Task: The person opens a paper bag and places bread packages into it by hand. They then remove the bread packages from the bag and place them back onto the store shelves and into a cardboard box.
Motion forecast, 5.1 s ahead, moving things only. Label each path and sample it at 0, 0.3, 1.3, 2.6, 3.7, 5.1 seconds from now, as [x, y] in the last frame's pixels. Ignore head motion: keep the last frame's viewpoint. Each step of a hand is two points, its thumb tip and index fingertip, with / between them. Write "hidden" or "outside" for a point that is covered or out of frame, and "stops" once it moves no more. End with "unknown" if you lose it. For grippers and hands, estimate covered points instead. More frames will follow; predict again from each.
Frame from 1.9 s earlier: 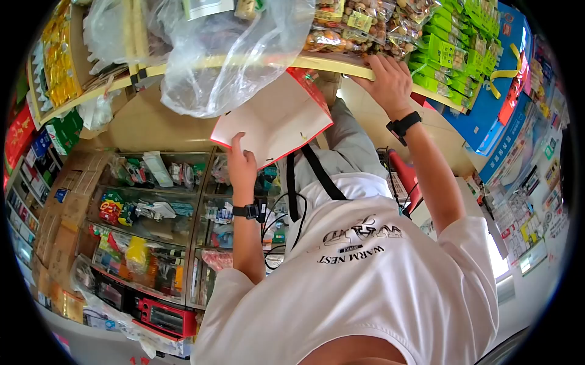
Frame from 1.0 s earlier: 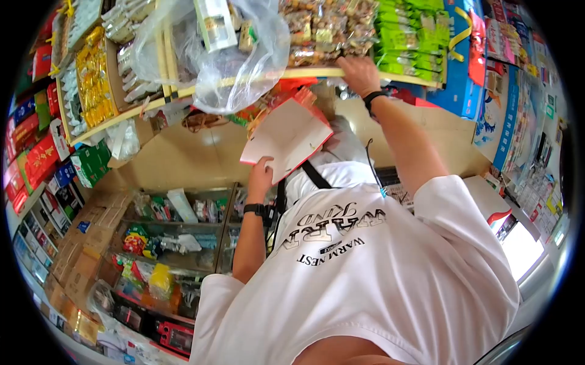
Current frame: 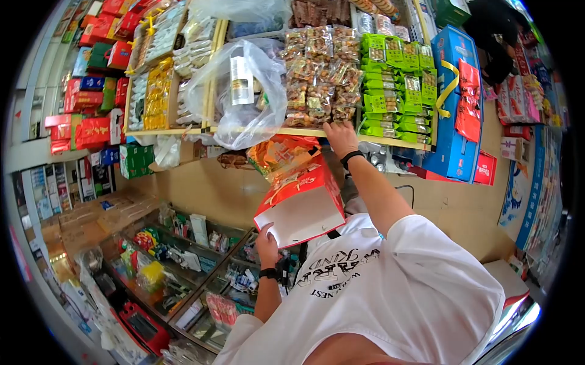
red paper gift bag: [300, 203] [296, 209] [268, 232] [248, 230] [166, 210] [124, 187]
left hand: [269, 233]/[272, 224] [269, 241]/[269, 231] [238, 239]/[242, 228] [228, 242]/[229, 235] [172, 228]/[172, 229] [125, 188]/[129, 188]
right hand: [329, 130]/[328, 128] [330, 130]/[327, 128] [301, 224]/[308, 223] [276, 217]/[285, 218] [159, 191]/[164, 187] [119, 187]/[122, 188]

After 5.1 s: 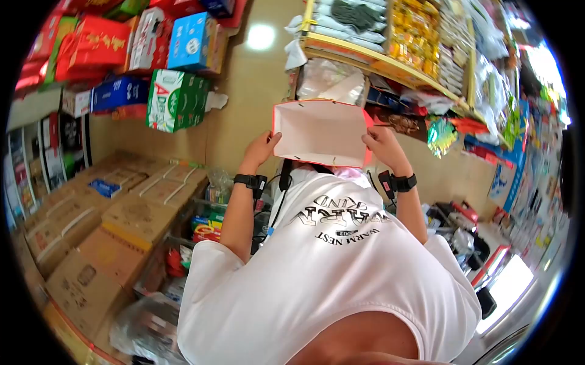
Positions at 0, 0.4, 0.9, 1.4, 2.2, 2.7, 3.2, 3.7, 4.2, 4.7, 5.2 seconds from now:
red paper gift bag: [321, 133] [313, 131] [251, 102] [232, 18] outside outside outside hidden hidden hidden outside
left hand: [279, 135]/[275, 136] [268, 133]/[264, 134] [210, 101]/[207, 101] outside/[197, 2] outside outside outside unknown
right hand: [365, 135]/[372, 139] [362, 141]/[369, 145] [280, 111]/[288, 122] [264, 51]/[267, 60] outside outside outside unknown

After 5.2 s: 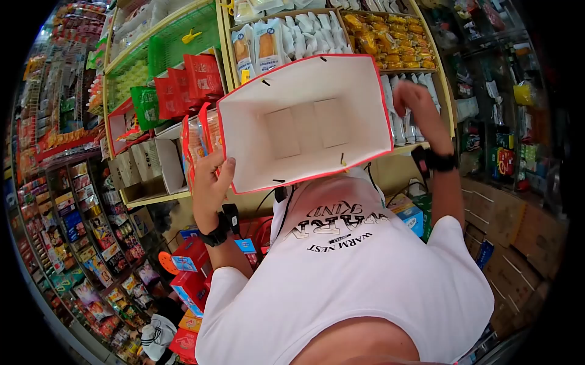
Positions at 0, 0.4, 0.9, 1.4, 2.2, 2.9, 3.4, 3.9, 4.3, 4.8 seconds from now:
red paper gift bag: [305, 123] [303, 152] [308, 132] [307, 146] [305, 133] [300, 109] [301, 114] [307, 108] [306, 116] [304, 117]
bunch of white and blue bread packages: [338, 46] [338, 46] [330, 60] [329, 56] [447, 24] [370, 144] [308, 144] [299, 119] stops
bunch of white and blue bread packages: [333, 31] [333, 31] [333, 31] [333, 31] [333, 31] [333, 31] [333, 31] [333, 31] [327, 41] [323, 47]
left hand: [232, 160]/[225, 168] [231, 190]/[228, 185] [241, 168]/[240, 165] [246, 174]/[238, 172] [245, 172]/[234, 167] [257, 162]/[242, 165] [252, 170]/[241, 168] [249, 160]/[248, 156] [242, 172]/[241, 165] [241, 169]/[244, 160]
right hand: [396, 84]/[398, 102] [332, 58]/[347, 50] [335, 59]/[332, 50] [314, 65]/[307, 57] [490, 31]/[497, 14] [458, 147]/[461, 95] [351, 87]/[336, 68] [365, 42]/[351, 34] [321, 34]/[331, 19] [319, 48]/[321, 33]

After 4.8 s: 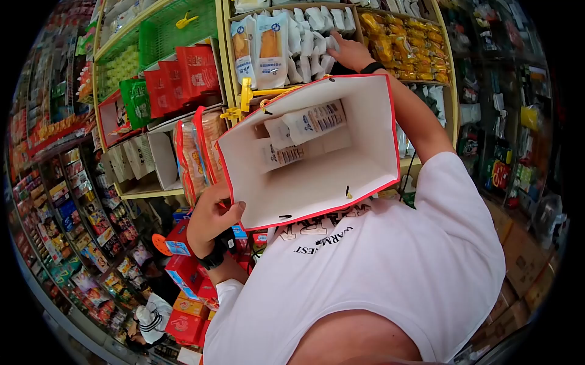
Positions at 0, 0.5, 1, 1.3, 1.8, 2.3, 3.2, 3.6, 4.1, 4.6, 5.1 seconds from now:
bunch of white and blue bread packages: [333, 46] [346, 43] [372, 58] [312, 142] [349, 150] stops
bunch of white and blue bread packages: [333, 19] [333, 19] [333, 19] [333, 19] [325, 18] [320, 21] outside [283, 144] [276, 118] [289, 144] [283, 143]
left hand: [241, 206]/[244, 194] [242, 204]/[245, 192] [247, 197]/[242, 194] [244, 198]/[243, 193] [238, 196]/[240, 186] [236, 190]/[239, 181] [241, 188]/[236, 182] [234, 186]/[230, 165] [185, 109]/[192, 104] [250, 193]/[260, 179] [252, 43]/[245, 33]
right hand: [329, 49]/[333, 31] [363, 32]/[359, 23] [538, 99]/[523, 38] [365, 147]/[345, 126] [326, 19]/[333, 2] [314, 23]/[322, 8] unknown

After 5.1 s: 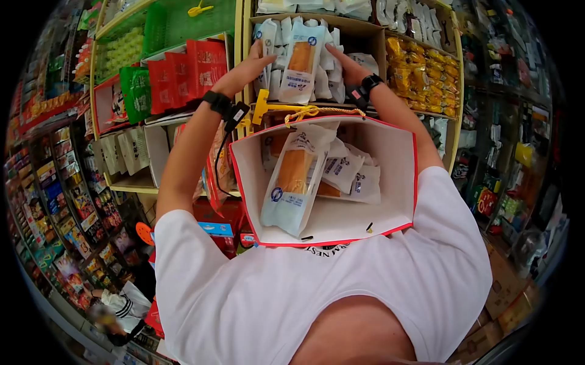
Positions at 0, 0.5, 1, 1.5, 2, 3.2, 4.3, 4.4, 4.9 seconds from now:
red paper gift bag: [324, 179] [324, 179] [324, 179] [324, 179] [324, 179] [340, 176] [465, 233] [468, 221] [447, 185]
large bunch of white and blue bread packages: [301, 59] [300, 62] [305, 61] [324, 57] [376, 160] [454, 211] stops
left hand: [275, 53]/[266, 39] [290, 46]/[255, 41] [295, 53]/[275, 31] [346, 43]/outside [348, 277]/[307, 274] [261, 223]/[259, 163] [488, 270]/[518, 259] [488, 247]/[511, 238] [430, 208]/[445, 190]
right hand: [331, 40]/[320, 49] [328, 47]/[316, 53] [327, 48]/[319, 47] outside/[335, 1] [426, 293]/[442, 241] [427, 204]/[432, 172] [515, 255]/[527, 235] [517, 242]/[526, 223] [495, 208]/[496, 197]

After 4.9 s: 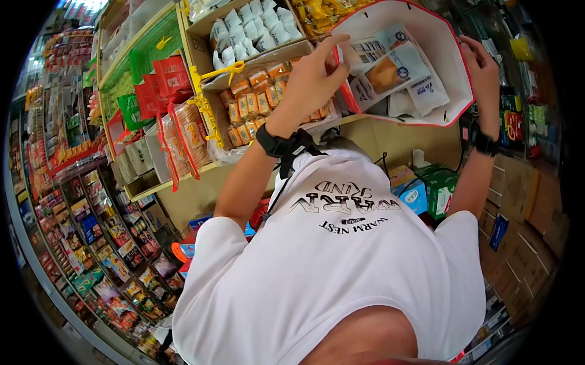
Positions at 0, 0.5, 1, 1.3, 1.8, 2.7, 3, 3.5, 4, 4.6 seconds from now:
red paper gift bag: [402, 66] [400, 86] stops
white and blue bread package: [227, 59] [227, 59] [222, 62] [219, 65] [193, 37] [349, 39] [418, 61] [403, 32] stops
white and blue bread package: [247, 51] [247, 51] [241, 52] [233, 58] [220, 21] [363, 53] [410, 77] stops
bunch of white bread packages: [256, 26] [256, 26] [256, 26] [256, 26] [256, 26] [256, 26] [256, 26] [249, 23] [270, 32] [272, 42]
left hand: [342, 65]/[346, 38] [196, 42]/[204, 29] [216, 58]/[229, 40] [215, 63]/[225, 52] [189, 26]/[193, 19] unknown
right hand: [463, 43]/[461, 37] [292, 41]/[291, 36] [241, 52]/[259, 48] [233, 57]/[243, 55] [229, 13]/[240, 5] unknown

